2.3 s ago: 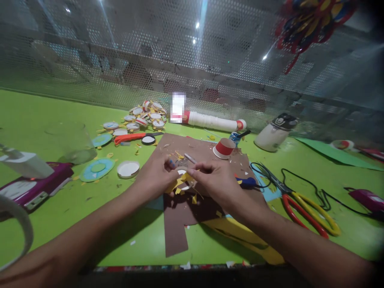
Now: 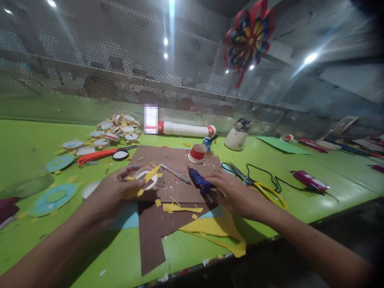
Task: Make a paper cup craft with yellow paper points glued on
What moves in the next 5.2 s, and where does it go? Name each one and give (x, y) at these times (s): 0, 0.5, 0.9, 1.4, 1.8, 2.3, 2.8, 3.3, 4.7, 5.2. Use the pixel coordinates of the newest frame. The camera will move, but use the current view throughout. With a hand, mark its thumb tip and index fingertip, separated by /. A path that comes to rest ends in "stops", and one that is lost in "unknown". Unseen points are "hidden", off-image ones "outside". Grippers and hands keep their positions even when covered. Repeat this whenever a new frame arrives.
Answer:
white paper cup disc with yellow paper points: (146, 179) (146, 180) (150, 172) (151, 180) (149, 183) stops
blue hot glue gun: (200, 182) (206, 172) (201, 172) (185, 180) (183, 182) (183, 182) (184, 183) (184, 183) (184, 186) (185, 187)
left hand: (150, 183)/(145, 170) (149, 179)/(147, 171) (153, 174)/(147, 164) (157, 179)/(154, 171) (158, 183)/(154, 175) (157, 183)/(153, 177) (155, 184)/(152, 177) (156, 186)/(153, 179) stops
right hand: (218, 196)/(203, 189) (215, 179)/(206, 173) (206, 186)/(202, 195) (185, 190)/(179, 184) (186, 193)/(176, 187) (188, 193)/(178, 187) (188, 194)/(181, 192) (190, 194)/(181, 193) (194, 199)/(185, 183) (194, 201)/(186, 184)

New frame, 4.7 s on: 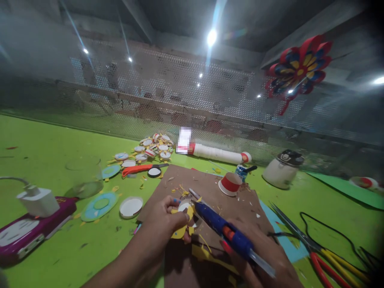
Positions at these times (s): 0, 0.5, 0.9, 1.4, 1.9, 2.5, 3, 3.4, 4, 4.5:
white paper cup disc with yellow paper points: (184, 215) (184, 216) (187, 215) (186, 218) (189, 222) (194, 223) (198, 226) (196, 234) (197, 237) (202, 244)
blue hot glue gun: (224, 229) (224, 229) (233, 229) (227, 233) (232, 239) (255, 223) (258, 239) (286, 249) stops
left hand: (194, 217)/(190, 212) (193, 220)/(190, 212) (197, 217)/(190, 210) (194, 221)/(191, 212) (196, 226)/(191, 214) (196, 228)/(192, 217) (204, 229)/(198, 214) (204, 237)/(200, 215) (201, 246)/(201, 215) (205, 247)/(203, 214)
right hand: (235, 251)/(225, 224) (233, 252)/(225, 225) (239, 248)/(231, 228) (236, 252)/(224, 228) (243, 257)/(229, 233) (260, 239)/(250, 221) (271, 238)/(255, 224) (209, 231)/(199, 227) (208, 237)/(201, 233) (215, 235)/(214, 241)

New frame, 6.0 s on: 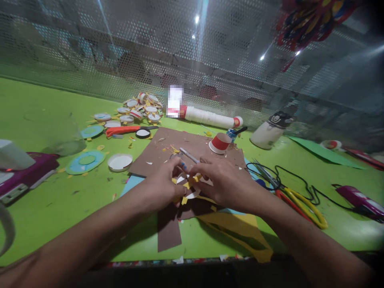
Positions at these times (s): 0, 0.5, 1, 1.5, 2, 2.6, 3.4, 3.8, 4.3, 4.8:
white paper cup disc with yellow paper points: (188, 187) (188, 188) (191, 188) (190, 185) (193, 191) (193, 194) (196, 194) (194, 194) (194, 198) (194, 200)
left hand: (193, 189)/(190, 176) (195, 190)/(190, 176) (191, 191)/(195, 182) (200, 178)/(194, 183) (203, 185)/(195, 192) (203, 188)/(193, 194) (203, 186)/(200, 192) (197, 189)/(190, 180) (192, 194)/(191, 170) (196, 199)/(194, 170)
right hand: (196, 182)/(188, 178) (195, 180)/(192, 184) (203, 176)/(203, 179) (209, 172)/(204, 162) (230, 166)/(231, 167) (230, 167)/(229, 164) (200, 183)/(202, 188) (207, 179)/(207, 182) (204, 181)/(202, 184) (203, 184)/(200, 186)

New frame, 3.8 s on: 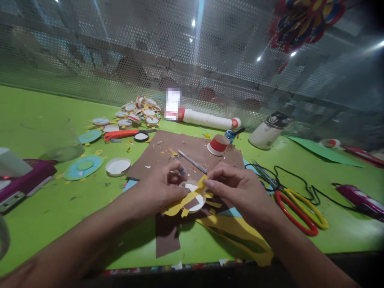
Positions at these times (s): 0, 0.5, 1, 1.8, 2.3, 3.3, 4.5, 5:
white paper cup disc with yellow paper points: (192, 198) (192, 202) (192, 203) (192, 204) (192, 202) (191, 203) (193, 208) (193, 209)
left hand: (195, 192)/(188, 183) (191, 197)/(189, 173) (194, 203)/(192, 173) (193, 201)/(193, 177) (193, 199)/(193, 181) (193, 195)/(190, 195) (194, 199)/(192, 200) (195, 197)/(192, 200)
right hand: (205, 182)/(204, 185) (202, 184)/(200, 188) (201, 187)/(198, 189) (200, 187)/(197, 193) (210, 178)/(204, 180) (209, 187)/(197, 184) (194, 186)/(198, 190) (194, 185)/(199, 191)

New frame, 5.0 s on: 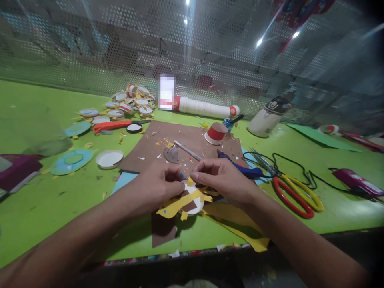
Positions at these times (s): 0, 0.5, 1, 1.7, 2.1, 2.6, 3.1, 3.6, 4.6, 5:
white paper cup disc with yellow paper points: (189, 199) (190, 200) (188, 200) (188, 200) (187, 197) (187, 197) (190, 194) (190, 197) (180, 183) (180, 185)
left hand: (190, 187)/(187, 190) (191, 187)/(186, 190) (193, 184)/(186, 191) (194, 186)/(186, 191) (191, 182)/(183, 183) (189, 183)/(185, 184) (188, 183)/(182, 183) (191, 183)/(183, 184) (180, 172)/(174, 171) (180, 172)/(174, 174)
right hand: (189, 175)/(195, 180) (189, 175)/(194, 181) (191, 172)/(196, 177) (194, 182)/(198, 186) (197, 173)/(201, 178) (198, 183)/(184, 181) (203, 170)/(197, 178) (194, 176)/(193, 187) (187, 167)/(186, 152) (186, 170)/(181, 154)

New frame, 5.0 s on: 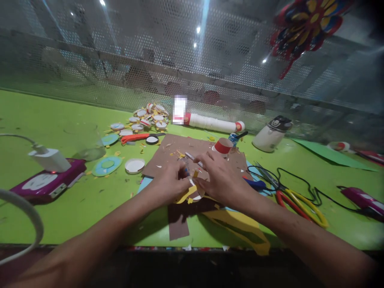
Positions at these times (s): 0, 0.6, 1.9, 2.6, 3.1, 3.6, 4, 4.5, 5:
white paper cup disc with yellow paper points: (193, 190) (194, 191) (193, 188) (189, 172) (191, 169) (199, 166) (195, 172) (195, 178) (189, 175)
left hand: (194, 179)/(188, 180) (190, 181)/(187, 182) (188, 181)/(185, 181) (186, 167)/(182, 166) (189, 163)/(185, 162) (194, 161)/(194, 164) (191, 163)/(193, 167) (191, 169)/(193, 173) (186, 166)/(187, 169)
right hand: (198, 177)/(194, 164) (208, 165)/(209, 166) (210, 173)/(208, 170) (207, 165)/(205, 158) (197, 166)/(199, 152) (212, 165)/(206, 153) (209, 164)/(206, 155) (238, 146)/(239, 157) (226, 155)/(229, 166)

